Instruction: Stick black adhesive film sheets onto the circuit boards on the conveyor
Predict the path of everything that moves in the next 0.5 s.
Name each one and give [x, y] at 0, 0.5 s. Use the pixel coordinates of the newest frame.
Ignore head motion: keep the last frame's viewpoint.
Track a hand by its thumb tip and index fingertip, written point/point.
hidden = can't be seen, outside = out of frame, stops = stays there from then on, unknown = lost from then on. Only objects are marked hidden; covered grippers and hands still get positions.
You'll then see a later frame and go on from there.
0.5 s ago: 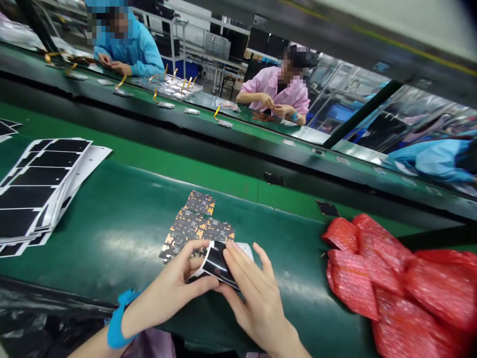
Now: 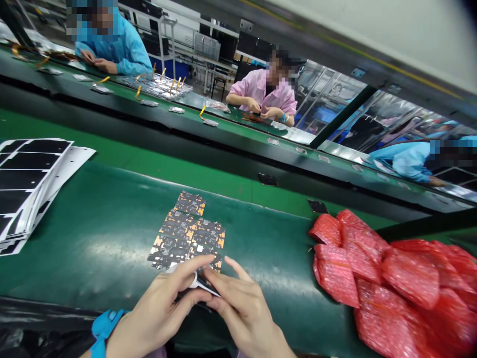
white film backing strip: [198, 279] [188, 284]
black adhesive film: [206, 282] [227, 274]
black adhesive film: [186, 298] [204, 318]
left hand: [200, 285]/[209, 258] [191, 303]/[208, 287]
right hand: [214, 301]/[203, 269] [237, 265]/[222, 281]

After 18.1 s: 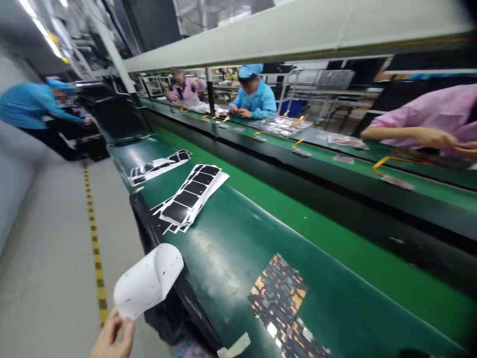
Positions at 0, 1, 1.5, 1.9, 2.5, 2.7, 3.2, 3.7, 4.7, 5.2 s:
black and orange circuit board: [396, 222] [396, 222] [472, 264] outside stops
black and orange circuit board: [302, 343] [302, 343] [302, 343] [302, 343] [302, 343] [302, 343] [328, 355] outside stops
black adhesive film: [396, 222] [396, 222] [472, 264] outside stops

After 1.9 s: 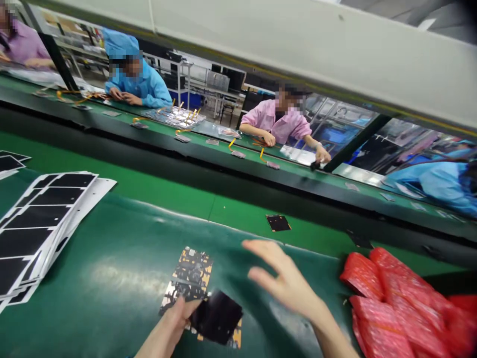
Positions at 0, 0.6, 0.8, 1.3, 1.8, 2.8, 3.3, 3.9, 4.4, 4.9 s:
black and orange circuit board: [227, 333] [227, 333] [227, 333] [232, 311] stops
black adhesive film: hidden [230, 341] [228, 341] [258, 300] [237, 318] stops
right hand: [251, 271]/[245, 246] [254, 335]/[253, 311] [247, 340]/[246, 335] [272, 295]/[277, 310] [251, 309]/[257, 329] stops

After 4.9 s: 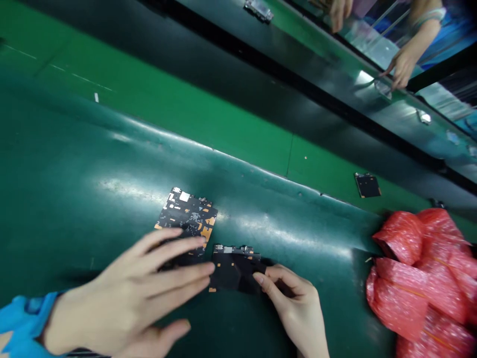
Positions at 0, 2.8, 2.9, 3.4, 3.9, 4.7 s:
white strip of black films: hidden [131, 294] [139, 295] [148, 325] outside [158, 315]
right hand: [258, 273]/[264, 292] [183, 297]/[188, 236] [211, 282]/[223, 216] [169, 285]/[155, 224] unknown

